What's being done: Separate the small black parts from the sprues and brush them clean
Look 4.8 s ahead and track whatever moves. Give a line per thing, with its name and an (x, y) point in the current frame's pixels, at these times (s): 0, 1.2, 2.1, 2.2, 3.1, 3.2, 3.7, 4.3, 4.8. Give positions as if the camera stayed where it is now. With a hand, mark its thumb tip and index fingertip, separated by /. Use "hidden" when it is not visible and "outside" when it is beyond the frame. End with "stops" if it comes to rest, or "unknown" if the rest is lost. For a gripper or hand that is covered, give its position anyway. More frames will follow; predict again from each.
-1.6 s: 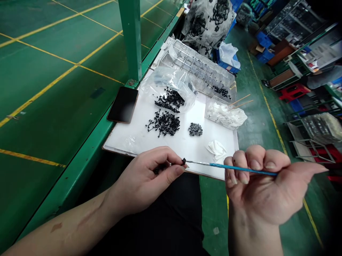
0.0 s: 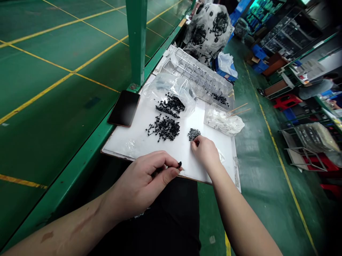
thin blue paintbrush: hidden (229, 186) (218, 177) (238, 170) (224, 181) (227, 181) (217, 165) (211, 154) (229, 188)
small black plastic stem part: (179, 164) (189, 176) (179, 166) (175, 161) (176, 168) (177, 168) (163, 161) (179, 167) (182, 171)
left hand: (179, 166)/(178, 176) (184, 179)/(186, 185) (184, 158)/(176, 174) (178, 157)/(173, 167) (181, 167)/(175, 172) (181, 167)/(175, 172) (164, 160)/(162, 165) (177, 165)/(174, 172) (182, 169)/(179, 177)
right hand: (191, 141)/(194, 143) (191, 181)/(197, 183) (257, 167)/(231, 183) outside/(278, 186) (329, 196)/(280, 215) (317, 196)/(259, 206) (193, 147)/(194, 146) (193, 151)/(194, 152) (195, 174)/(193, 174)

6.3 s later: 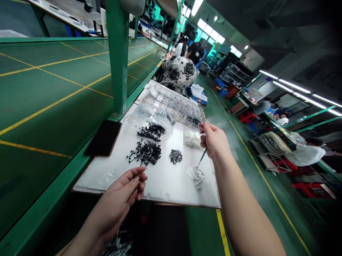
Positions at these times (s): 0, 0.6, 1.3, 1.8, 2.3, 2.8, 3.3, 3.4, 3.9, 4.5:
thin blue paintbrush: (203, 156) (197, 174) (186, 208) (192, 194) (202, 191) (200, 192) hidden hidden hidden (198, 204)
small black plastic stem part: hidden hidden (162, 207) (160, 202) (158, 193) (159, 193) (156, 194) (157, 194) (158, 193) (163, 201)
left hand: (141, 177)/(144, 171) (160, 196)/(163, 190) (161, 205)/(164, 207) (160, 204)/(160, 214) (159, 196)/(157, 206) (159, 198)/(157, 206) (155, 196)/(152, 204) (155, 196)/(152, 205) (157, 195)/(155, 203) (160, 206)/(162, 215)
right hand: (199, 124)/(195, 135) (162, 204)/(155, 193) (165, 203)/(164, 210) (212, 169)/(194, 174) (244, 176)/(224, 186) (241, 177)/(221, 187) (200, 156)/(199, 157) (185, 162)/(185, 162) (177, 165)/(178, 166) (169, 204)/(166, 200)

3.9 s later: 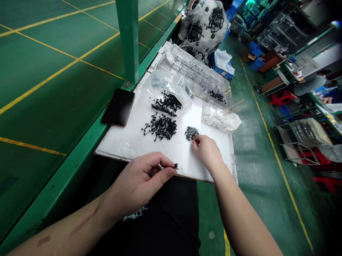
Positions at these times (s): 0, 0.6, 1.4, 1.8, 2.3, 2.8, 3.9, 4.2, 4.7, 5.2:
thin blue paintbrush: hidden (230, 184) (223, 180) (224, 183) (236, 186) (235, 174) (249, 152) (234, 151) (215, 149) (230, 189)
small black plastic stem part: (175, 166) (183, 174) (183, 179) (179, 170) (174, 164) (178, 167) (170, 165) (167, 161) (178, 166) (181, 171)
left hand: (175, 167)/(172, 174) (179, 178)/(181, 187) (176, 180)/(180, 191) (177, 171)/(175, 175) (184, 166)/(177, 176) (176, 164)/(176, 171) (169, 162)/(167, 168) (166, 158)/(163, 163) (176, 162)/(173, 171) (182, 168)/(179, 178)
right hand: (193, 142)/(194, 143) (190, 179)/(187, 174) (183, 181)/(180, 177) (189, 177)/(189, 177) (207, 170)/(194, 174) (308, 168)/(279, 184) (280, 133)/(266, 124) (191, 142)/(190, 142) (196, 147)/(198, 147) (194, 175)/(192, 175)

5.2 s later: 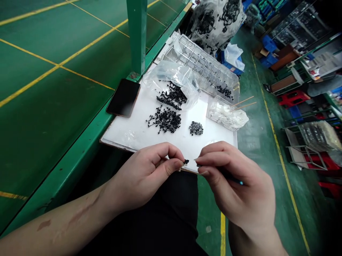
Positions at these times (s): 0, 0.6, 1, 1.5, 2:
thin blue paintbrush: (235, 180) (222, 179) (217, 181) stops
right hand: (198, 166)/(197, 165) (188, 166)/(183, 158) (186, 165)/(182, 161) (191, 166)/(191, 165) (186, 168)/(184, 168)

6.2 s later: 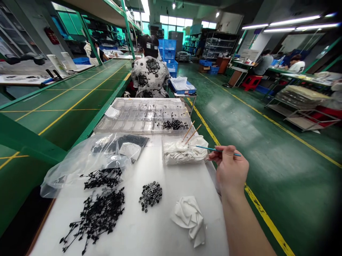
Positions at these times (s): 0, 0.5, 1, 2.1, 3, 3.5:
thin blue paintbrush: (218, 151) outside hidden hidden (191, 215) hidden

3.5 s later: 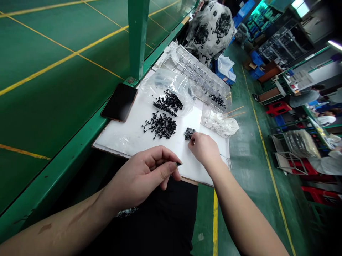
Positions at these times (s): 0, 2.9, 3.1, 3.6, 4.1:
thin blue paintbrush: hidden hidden (240, 196) (245, 194) (231, 190)
small black plastic stem part: (178, 164) (188, 175) (190, 177) (192, 176) (190, 179)
left hand: (179, 162)/(179, 166) (185, 184)/(188, 187) (187, 186)/(190, 190) (188, 184)/(192, 190) (185, 185)/(190, 195)

